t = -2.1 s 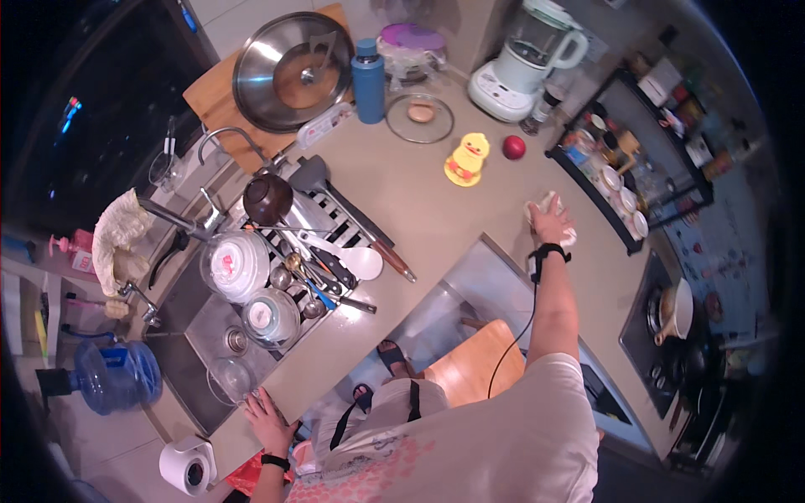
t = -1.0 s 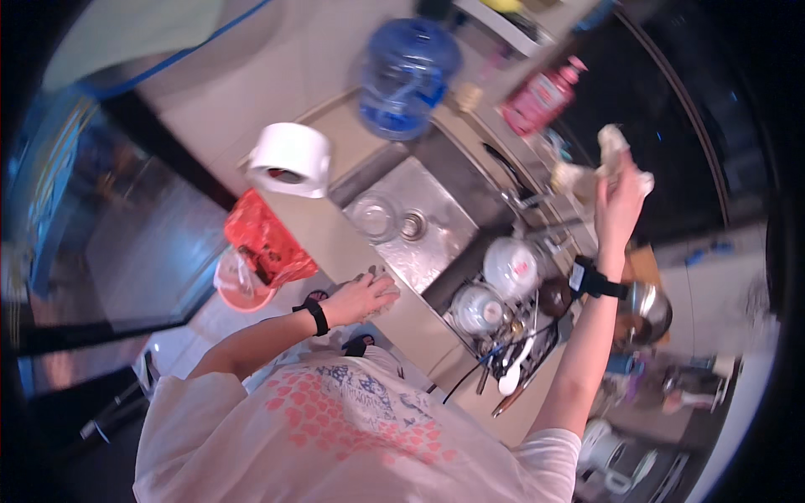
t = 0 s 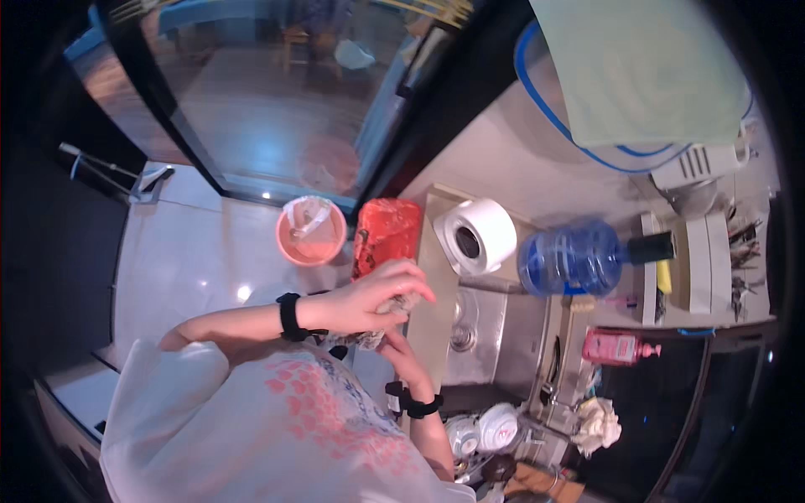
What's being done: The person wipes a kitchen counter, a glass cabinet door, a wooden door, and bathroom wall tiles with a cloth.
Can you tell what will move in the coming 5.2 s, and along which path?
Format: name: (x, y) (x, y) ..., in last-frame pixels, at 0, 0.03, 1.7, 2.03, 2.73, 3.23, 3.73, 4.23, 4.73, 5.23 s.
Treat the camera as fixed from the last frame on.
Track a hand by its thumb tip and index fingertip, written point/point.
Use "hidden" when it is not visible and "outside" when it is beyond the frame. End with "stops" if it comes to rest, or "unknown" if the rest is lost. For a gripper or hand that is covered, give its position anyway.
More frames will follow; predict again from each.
grey cloth with blue pattern: (371, 329) (365, 327) (76, 220) (63, 188) (104, 77) (120, 46) (108, 41) (100, 44) (105, 39) (95, 61)
left hand: (404, 318)/(431, 301) (393, 309)/(418, 287) (58, 214)/(59, 218) (51, 189)/(49, 186) (99, 80)/(104, 83) (106, 55)/(107, 59) (95, 51)/(95, 52) (89, 40)/(91, 42) (93, 31)/(95, 30) (78, 73)/(77, 79)
right hand: (374, 342)/(372, 317) (368, 340)/(365, 317) (94, 208)/(90, 210) (78, 181)/(78, 188) (102, 69)/(101, 72) (124, 37)/(124, 40) (116, 30)/(117, 30) (103, 41)/(103, 45) (103, 55)/(102, 59) (96, 55)/(91, 62)

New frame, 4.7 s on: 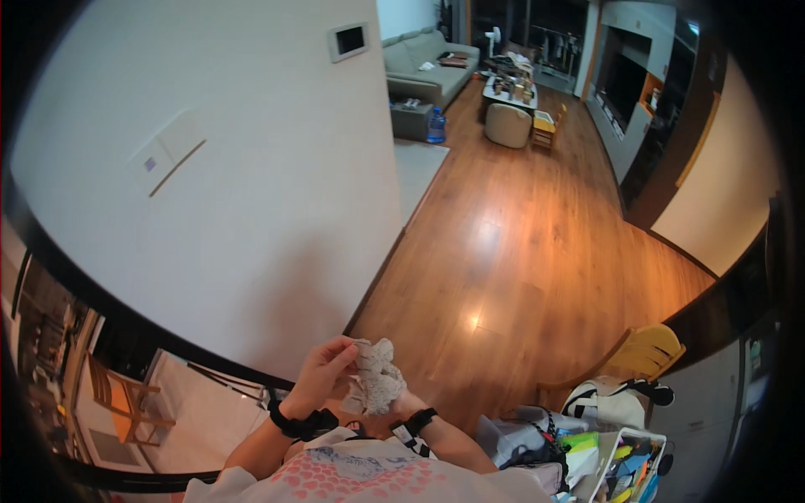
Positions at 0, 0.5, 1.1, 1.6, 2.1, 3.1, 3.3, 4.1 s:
grey cloth with blue pattern: (375, 376) (416, 308) (495, 253) (596, 254) (625, 242) (654, 229) (643, 228) (637, 146)
left hand: (351, 343)/(361, 348) (364, 282)/(361, 281) (486, 249)/(492, 247) (489, 216)/(491, 220) (511, 215)/(508, 218) (556, 212)/(555, 214) (560, 199)/(557, 199) (566, 156)/(565, 157)
right hand: (378, 360)/(354, 367) (445, 296)/(424, 291) (507, 252)/(495, 247) (605, 254)/(597, 248) (600, 327)/(596, 334) (654, 223)/(653, 227) (640, 223)/(640, 229) (636, 144)/(638, 143)

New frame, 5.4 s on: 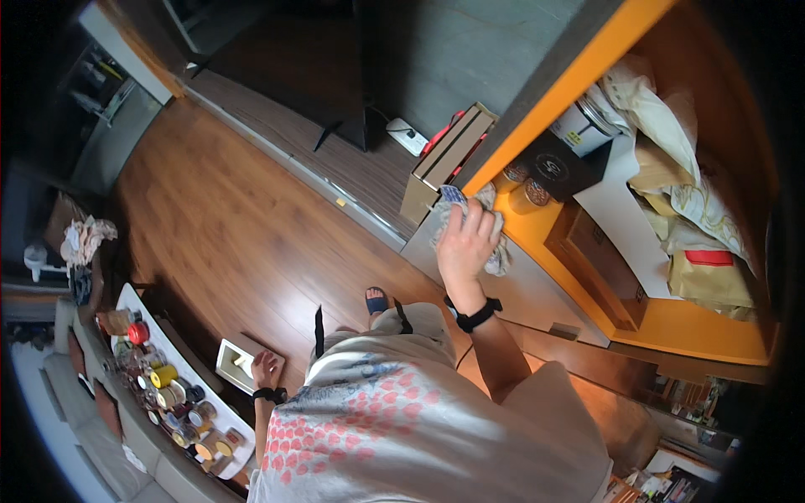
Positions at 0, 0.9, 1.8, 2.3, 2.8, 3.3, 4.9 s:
grey cloth with blue pattern: (472, 226) (535, 279) (512, 411) outside hidden (716, 359) (738, 365)
left hand: (267, 348)/(269, 345) (278, 249)/(285, 255) (336, 284)/(336, 286) (385, 268)/(383, 265) (351, 286)/(349, 288) (372, 270)/(367, 274) (355, 274)/(353, 279)
right hand: (457, 216)/(459, 208) (524, 294)/(534, 278) (507, 411)/(515, 401) outside unknown

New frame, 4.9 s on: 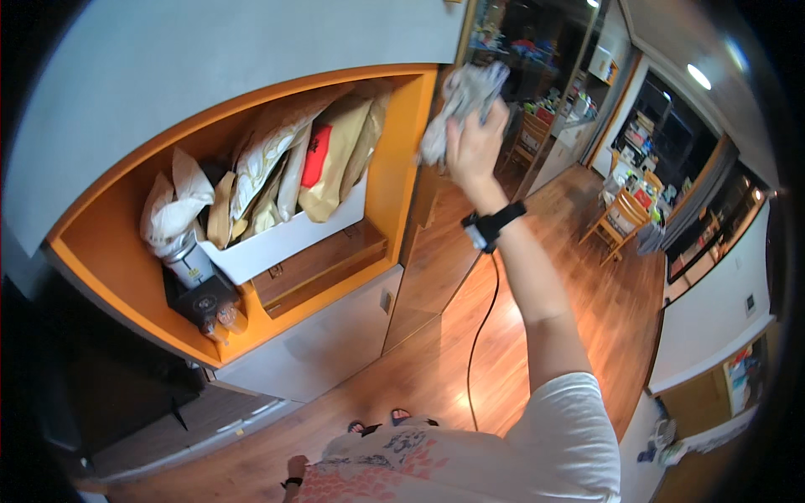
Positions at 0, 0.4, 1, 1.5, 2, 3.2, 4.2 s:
grey cloth with blue pattern: (460, 107) (459, 123) (464, 107) (554, 65) (553, 77) hidden outside
left hand: (302, 450)/(306, 453) (309, 453)/(307, 452) (371, 421)/(371, 423) (374, 378)/(370, 377) (345, 334)/(345, 333) (461, 371)/(445, 371) (393, 192)/(367, 181)
right hand: (448, 120)/(462, 91) (458, 132)/(464, 116) (467, 117)/(461, 112) (567, 37)/(569, 34) (572, 51)/(576, 43) unknown

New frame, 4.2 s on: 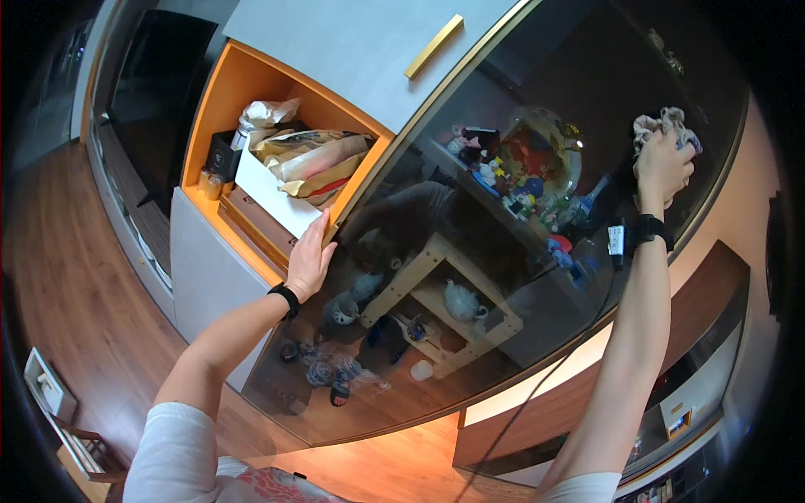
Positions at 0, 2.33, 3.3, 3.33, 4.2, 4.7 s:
grey cloth with blue pattern: (664, 136) (615, 94) (548, 313) (574, 293) (479, 407) (597, 287)
left hand: (334, 240)/(325, 205) (318, 239)/(318, 206) (314, 228)/(316, 200) (311, 228)/(313, 200) (306, 218)/(301, 195) (289, 208)/(278, 185)
right hand: (658, 128)/(669, 125) (627, 114)/(617, 95) (544, 334)/(546, 326) (573, 310)/(574, 304) (475, 410)/(473, 404) (637, 277)/(634, 260)

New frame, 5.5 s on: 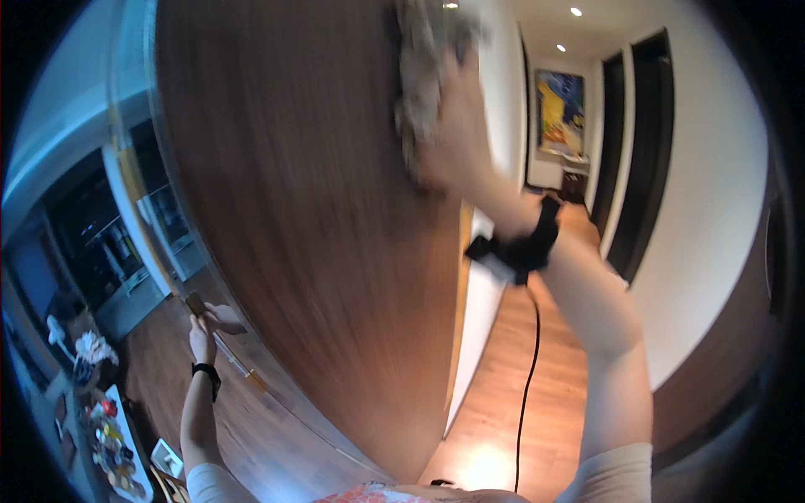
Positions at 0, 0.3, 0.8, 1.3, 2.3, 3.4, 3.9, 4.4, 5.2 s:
grey cloth with blue pattern: (430, 78) (256, 9) (247, 163) outside (405, 347) (388, 303) (246, 228) (398, 409) (457, 408)
left hand: (203, 315)/(198, 311) (211, 373)/(199, 365) (318, 433)/(280, 418) (320, 433)/(291, 422) (309, 435)/(274, 425) (311, 438)/(272, 432) (314, 453)/(272, 434) outside outside
right hand: (410, 82)/(417, 53) (277, 36)/(266, 14) (281, 146)/(233, 159) outside (412, 350)/(393, 347) (408, 298)/(392, 296) (264, 241)/(241, 231) (409, 390)/(389, 398) (468, 409)/(459, 407)

